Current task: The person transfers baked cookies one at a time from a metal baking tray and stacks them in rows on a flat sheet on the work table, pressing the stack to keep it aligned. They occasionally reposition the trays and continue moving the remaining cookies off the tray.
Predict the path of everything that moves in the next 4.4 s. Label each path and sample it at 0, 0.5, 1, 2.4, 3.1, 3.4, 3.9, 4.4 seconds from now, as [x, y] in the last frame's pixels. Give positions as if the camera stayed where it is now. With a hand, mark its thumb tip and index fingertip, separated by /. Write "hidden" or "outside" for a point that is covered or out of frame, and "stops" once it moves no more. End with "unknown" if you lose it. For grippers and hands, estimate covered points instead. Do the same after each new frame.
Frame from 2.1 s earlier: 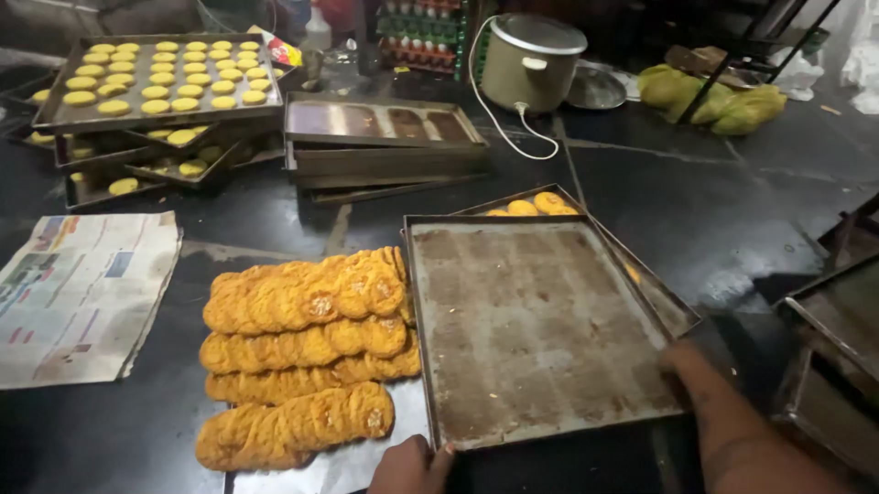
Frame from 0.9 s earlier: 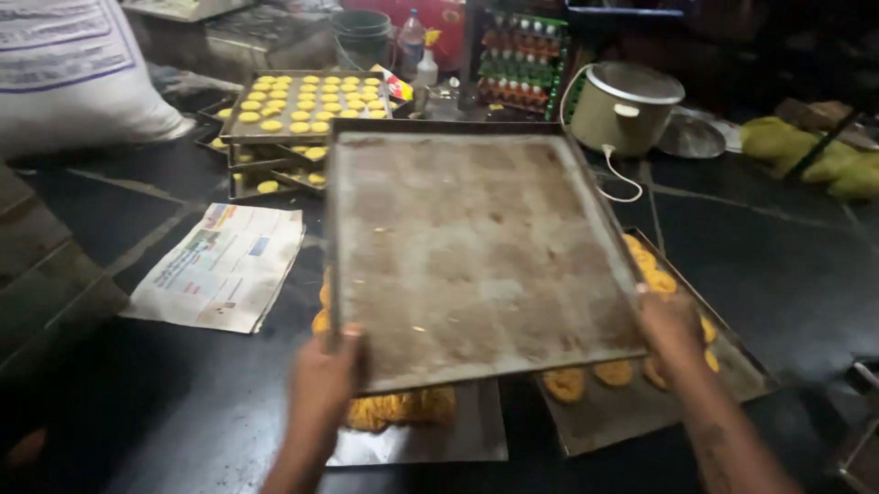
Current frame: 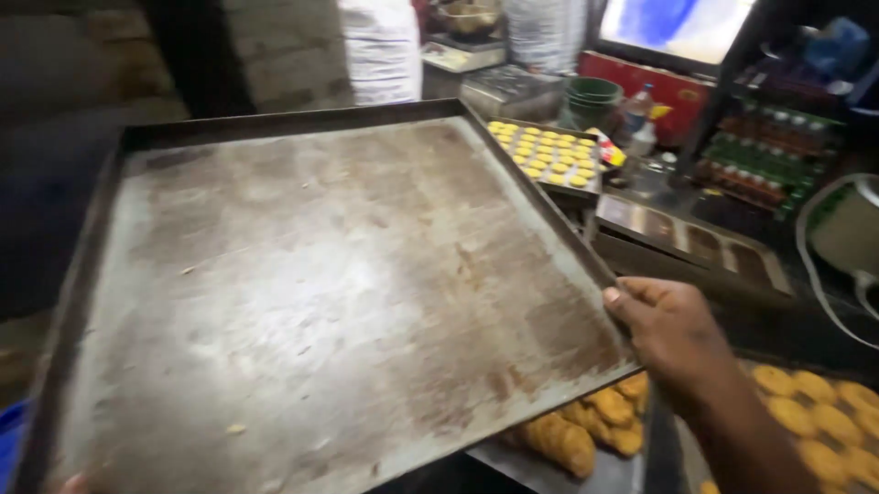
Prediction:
empty metal baking tray: [330, 295] [127, 397] [103, 456] [50, 405] hidden hidden hidden hidden
small bunch of baked cookies: hidden hidden hidden hidden [730, 463] [730, 463] [695, 426] [699, 391]
right hand: [606, 290]/[584, 303] [393, 403]/[374, 390] [411, 418]/[395, 384] [702, 302]/[714, 310] [849, 432]/[841, 437] [735, 454]/[744, 434] [685, 450]/[688, 411] [682, 407]/[709, 384]

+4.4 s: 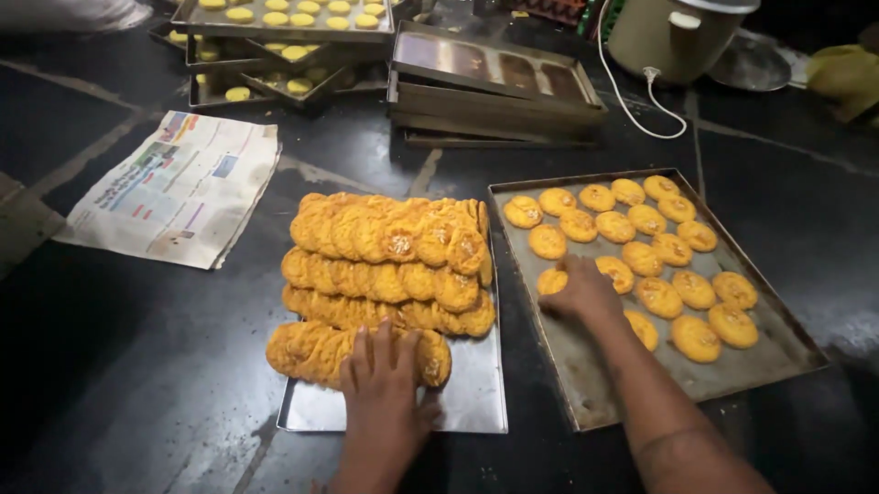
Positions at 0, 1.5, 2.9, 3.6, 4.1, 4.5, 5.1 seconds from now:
small bunch of baked cookies: [554, 285] [450, 353] [455, 358] [455, 358] [455, 358] [455, 358] hidden
small bunch of baked cookies: hidden [613, 284] [604, 275] [579, 306] [571, 305] [505, 320] [476, 358]
left hand: [434, 407]/[413, 327] [440, 398]/[428, 331] [459, 397]/[440, 321] [461, 398]/[443, 322] [461, 396]/[443, 322] [462, 396]/[448, 318] [454, 394]/[450, 323]
right hand: [542, 301]/[562, 263] [436, 363]/[469, 341] [588, 286]/[621, 262] [561, 306]/[567, 279] [554, 327]/[567, 287] [497, 360]/[489, 296] [471, 391]/[480, 321]

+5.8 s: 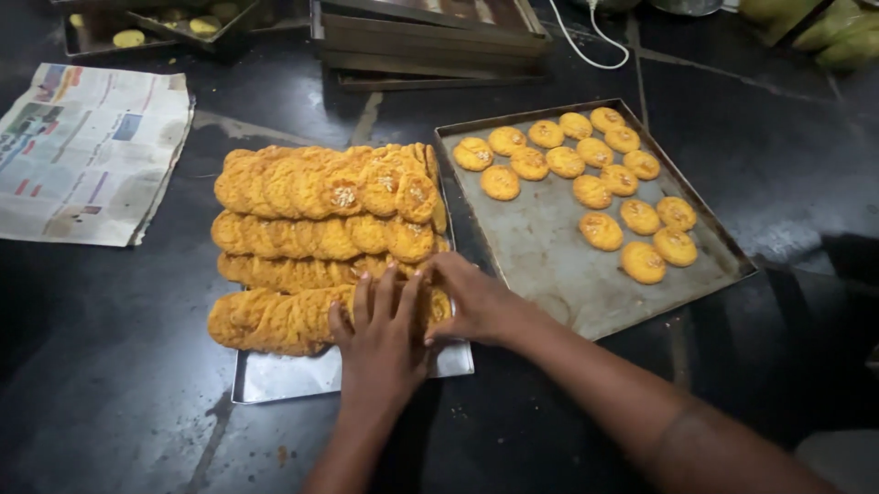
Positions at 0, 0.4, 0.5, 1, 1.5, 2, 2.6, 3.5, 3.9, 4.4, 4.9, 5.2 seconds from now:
round baked cookie: [643, 262] [643, 262] [638, 267] [618, 286] [441, 301] [437, 312] stops
small bunch of baked cookies: [600, 231] [600, 231] [600, 231] [600, 231] [600, 231] [600, 231] [597, 211] [511, 172] [241, 280] [228, 294] [217, 300] [215, 297]
left hand: [431, 347]/[415, 270] [433, 344]/[412, 276] [433, 346]/[411, 277] [432, 350]/[408, 278] [433, 350]/[408, 280] [434, 346]/[406, 273] [432, 340]/[405, 271] [366, 277]/[346, 250] [248, 267]/[265, 276] [210, 283]/[213, 286] [210, 286]/[201, 282] [212, 286]/[200, 281]
right hand: [428, 343]/[426, 275] [557, 245]/[571, 224] [599, 261]/[615, 237] [600, 281]/[627, 255] [445, 327]/[437, 265] [457, 255]/[467, 246] [579, 222]/[607, 197] [497, 201]/[511, 167] [266, 309]/[253, 227] [257, 320]/[270, 244] [251, 328]/[263, 257] [244, 328]/[260, 261]

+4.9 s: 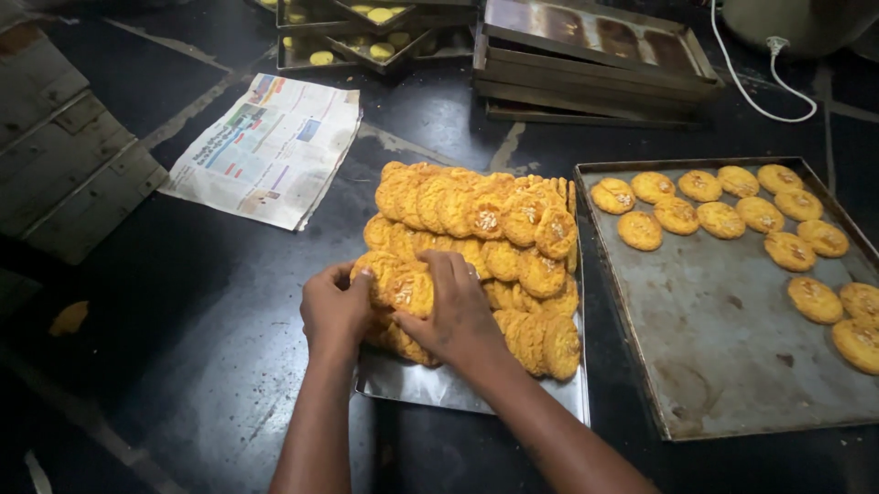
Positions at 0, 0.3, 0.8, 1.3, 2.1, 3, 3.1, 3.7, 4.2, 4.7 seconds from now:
small bunch of baked cookies: [639, 231] [639, 231] [639, 231] [645, 227] [643, 271] [667, 270] [669, 274] [463, 271] [437, 289] [443, 296]
left hand: [367, 271]/[358, 266] [367, 272]/[356, 265] [362, 270]/[348, 263] [376, 263]/[354, 257] [384, 269]/[355, 256] [427, 307]/[347, 238] [427, 306]/[347, 237] [367, 272]/[328, 257] [363, 275]/[327, 258] [379, 286]/[356, 238]
right hand: [398, 317]/[422, 255] [392, 315]/[418, 258] [401, 314]/[427, 253] [651, 242]/[674, 202] [631, 294]/[638, 249] [661, 292]/[674, 245] [657, 296]/[670, 252] [460, 307]/[466, 236] [422, 322]/[438, 261] [433, 327]/[449, 270]

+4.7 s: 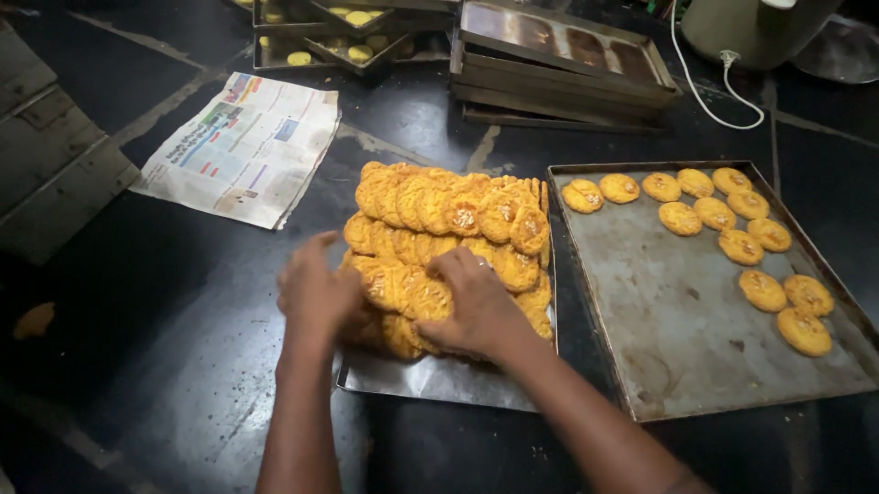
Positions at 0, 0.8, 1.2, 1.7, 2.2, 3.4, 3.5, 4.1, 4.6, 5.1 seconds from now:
small bunch of baked cookies: [378, 283] [360, 275] [361, 274] [374, 279] [373, 276] [376, 265] [371, 266] hidden hidden hidden
small bunch of baked cookies: [426, 295] [381, 280] [381, 279] [394, 282] [400, 279] [417, 259] [411, 261] [404, 282] [398, 285] hidden
small bunch of baked cookies: [582, 195] [582, 195] [582, 195] [582, 195] [582, 195] [620, 182] [610, 198] [624, 282] [434, 291] [431, 294]
left hand: [364, 284]/[342, 237] [354, 268]/[340, 246] [345, 264]/[332, 251] [389, 278]/[366, 257] [392, 269]/[357, 237] [374, 254]/[367, 237] [370, 256]/[363, 239] [413, 297]/[391, 232] [399, 314]/[396, 235] [410, 325]/[404, 243]
right hand: [417, 323]/[433, 269] [386, 314]/[395, 271] [385, 312]/[397, 275] [440, 265]/[447, 242] [601, 231]/[621, 201] [602, 192]/[643, 173] [595, 211]/[623, 189] [602, 306]/[616, 260] [420, 319]/[457, 249] [412, 318]/[449, 262]

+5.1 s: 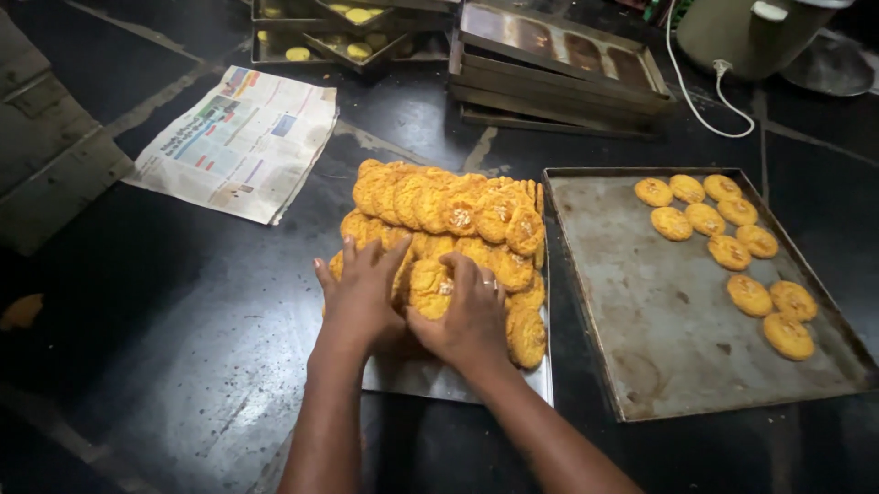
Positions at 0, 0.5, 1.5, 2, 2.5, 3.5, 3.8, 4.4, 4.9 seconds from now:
small bunch of baked cookies: [431, 287] [448, 285] [450, 288] [459, 288] [469, 282] [465, 287] [469, 291] [473, 287] [475, 284]
small bunch of baked cookies: [749, 295] [749, 295] [749, 295] [749, 295] [749, 295] [811, 345] [809, 361] [816, 305] [775, 267]
left hand: [410, 318]/[404, 238] [430, 319]/[426, 249] [416, 301]/[415, 257] [417, 306]/[416, 258] [431, 321]/[423, 254] [428, 326]/[415, 256] [428, 329]/[416, 257] [433, 328]/[423, 254] [437, 328]/[425, 252]
right hand: [412, 311]/[449, 257] [432, 304]/[468, 258] [447, 321]/[462, 271] [444, 317]/[455, 274] [658, 253]/[667, 233] [794, 325]/[832, 332] [785, 338]/[824, 346] [790, 307]/[824, 295] [757, 272]/[794, 253]

